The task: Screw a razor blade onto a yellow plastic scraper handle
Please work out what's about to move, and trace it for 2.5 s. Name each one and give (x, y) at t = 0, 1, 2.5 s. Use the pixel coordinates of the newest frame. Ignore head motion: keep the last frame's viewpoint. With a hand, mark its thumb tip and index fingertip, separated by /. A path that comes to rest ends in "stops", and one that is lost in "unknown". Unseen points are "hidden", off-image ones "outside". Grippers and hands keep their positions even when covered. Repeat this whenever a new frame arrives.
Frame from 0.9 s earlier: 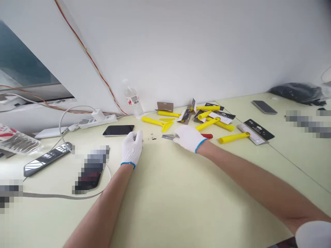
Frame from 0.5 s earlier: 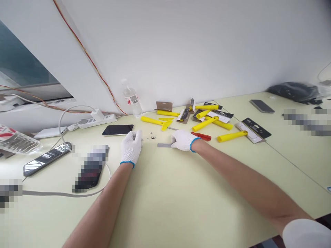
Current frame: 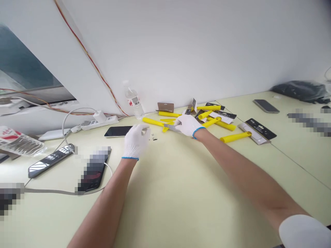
yellow scraper with metal clamp: (171, 114) (171, 114) (160, 127)
black and brown cardboard sleeve: (187, 112) (187, 112) (169, 117)
left hand: (149, 130)/(148, 128) (157, 121)/(157, 119) (162, 132)/(159, 130)
right hand: (178, 126)/(176, 127) (172, 126)/(174, 124) (166, 121)/(169, 117)

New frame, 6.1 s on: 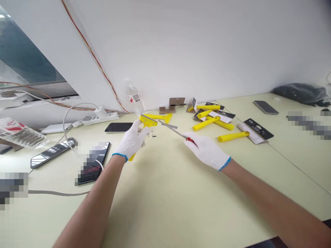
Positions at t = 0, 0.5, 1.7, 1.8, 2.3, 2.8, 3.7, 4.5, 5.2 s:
red-handled screwdriver: (186, 138) (184, 140) (185, 140) (184, 140) (185, 141) (185, 141) (185, 143) stops
left hand: (148, 129)/(146, 123) (153, 132)/(151, 127) (153, 132)/(151, 130) (155, 132)/(152, 129) (154, 133)/(152, 130) (153, 133)/(152, 132) (148, 132)/(147, 132) (151, 133)/(149, 133) (151, 135)/(150, 135)
right hand: (186, 142)/(184, 140) (185, 142)/(193, 148) (185, 142)/(191, 148) (185, 142)/(191, 148) (185, 142)/(192, 149) (186, 143)/(192, 149) (185, 146)/(191, 150) (184, 151)/(192, 157) (185, 147)/(193, 157)

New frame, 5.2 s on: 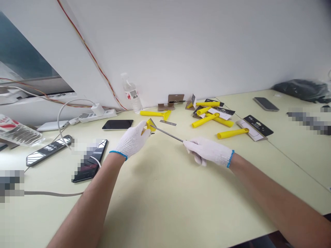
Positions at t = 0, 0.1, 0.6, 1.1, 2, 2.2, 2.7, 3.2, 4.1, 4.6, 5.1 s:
red-handled screwdriver: (184, 142) (184, 144) (183, 144) (183, 142) (183, 142) (183, 142) (183, 161) (171, 179) (178, 144) stops
right hand: (183, 143)/(192, 154) (185, 140)/(189, 154) (184, 143)/(192, 154) (185, 145)/(189, 152) (183, 143)/(188, 150) (183, 145)/(189, 152) (186, 143)/(189, 150) (176, 189)/(181, 189) (182, 143)/(180, 151) (182, 144)/(180, 151) (179, 144)/(180, 154)

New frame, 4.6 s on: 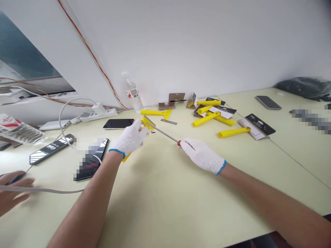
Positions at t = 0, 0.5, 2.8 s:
yellow scraper with metal clamp: (141, 132) (142, 131) (152, 133)
red-handled screwdriver: (179, 143) (179, 145) (192, 139)
right hand: (183, 143)/(181, 150) (180, 143)/(181, 153) (194, 145)/(200, 146)

